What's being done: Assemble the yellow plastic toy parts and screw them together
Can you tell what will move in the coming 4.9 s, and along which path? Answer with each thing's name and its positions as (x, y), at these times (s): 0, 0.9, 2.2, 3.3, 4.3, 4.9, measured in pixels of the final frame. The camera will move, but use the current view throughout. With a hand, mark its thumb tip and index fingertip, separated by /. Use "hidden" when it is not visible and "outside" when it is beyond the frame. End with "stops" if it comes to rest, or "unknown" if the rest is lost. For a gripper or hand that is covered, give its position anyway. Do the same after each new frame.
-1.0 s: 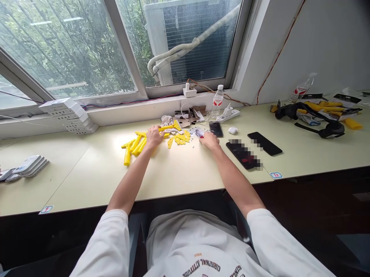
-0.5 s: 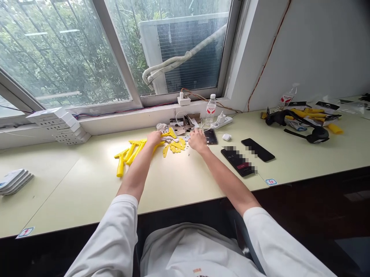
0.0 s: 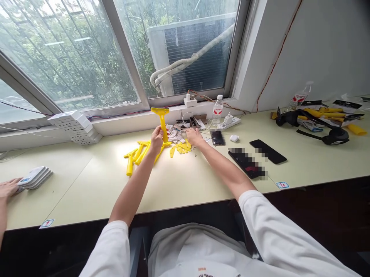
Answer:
yellow T-shaped scraper, assembled: (163, 123) (174, 155) (179, 160) (182, 152) hidden hidden
printed packaging card: hidden (185, 167) (178, 162) (179, 142) (178, 127) (177, 126)
left hand: (163, 129)/(166, 126) (179, 154)/(182, 153) (180, 155)/(180, 150) (170, 150)/(171, 157) (175, 130)/(173, 130) (177, 125)/(176, 127)
right hand: (189, 136)/(185, 134) (188, 153)/(188, 147) (183, 159)/(183, 156) (185, 155)/(184, 147) (179, 165)/(177, 153) (179, 167)/(175, 157)

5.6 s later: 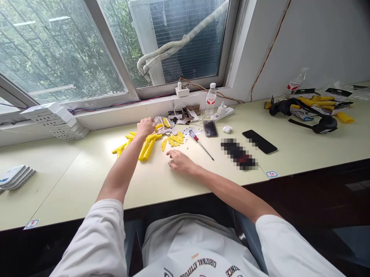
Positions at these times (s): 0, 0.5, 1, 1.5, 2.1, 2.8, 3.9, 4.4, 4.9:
yellow T-shaped scraper, assembled: (160, 125) (154, 130) stops
yellow T-shaped plastic handle: hidden (150, 148) (148, 151) (161, 161) (162, 162) (162, 168) (161, 170) (161, 170) (164, 170)
left hand: (154, 124)/(153, 123) (142, 142)/(137, 141) (154, 139)/(153, 134) (166, 149)/(162, 148) (168, 149)/(165, 150) (172, 155)/(174, 152) (172, 156)/(174, 152) (173, 154)/(174, 151) (165, 152)/(167, 152)
right hand: (171, 162)/(167, 157) (194, 145)/(190, 144) (201, 140)/(199, 135) (198, 137)/(196, 137) (198, 138)/(196, 135) (177, 153)/(177, 151) (175, 156)/(177, 154) stops

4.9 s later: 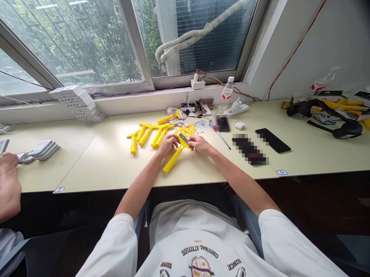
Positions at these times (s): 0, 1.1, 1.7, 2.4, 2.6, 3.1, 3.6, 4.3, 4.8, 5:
flat yellow cover plate: hidden (174, 133) (178, 139) (181, 142) (181, 142) (182, 144) (187, 147) stops
left hand: (177, 141)/(179, 141) (174, 140)/(172, 139) (178, 138)/(175, 133) (183, 141)/(180, 135) (183, 140)/(181, 134) (181, 139)/(178, 138) (184, 143)/(182, 143) (186, 142)/(184, 143) stops

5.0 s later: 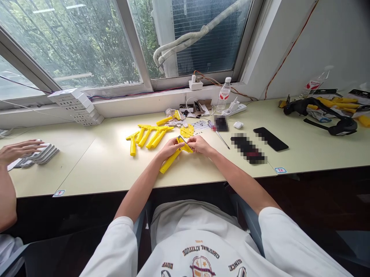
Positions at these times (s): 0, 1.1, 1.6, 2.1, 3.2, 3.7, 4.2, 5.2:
flat yellow cover plate: (186, 145) (186, 144) (200, 164) (199, 168) (187, 136) (184, 143) stops
right hand: (188, 146)/(187, 147) (186, 144)/(188, 144) (188, 137)/(190, 142) (200, 175)/(203, 168) (187, 137)/(189, 136) (184, 142)/(185, 140) stops

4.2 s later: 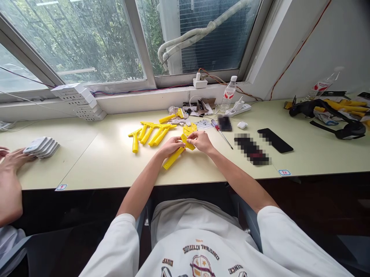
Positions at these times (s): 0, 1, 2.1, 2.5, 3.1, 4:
left hand: (187, 145)/(188, 142) (188, 144)/(187, 143) (186, 145)/(187, 144) (188, 147)/(187, 145) (190, 149)/(188, 147) (188, 148)/(184, 135)
right hand: (188, 141)/(188, 140) (187, 140)/(188, 139) (201, 139)/(201, 139) (194, 137)/(195, 138) (187, 142)/(188, 138) (189, 142)/(193, 142)

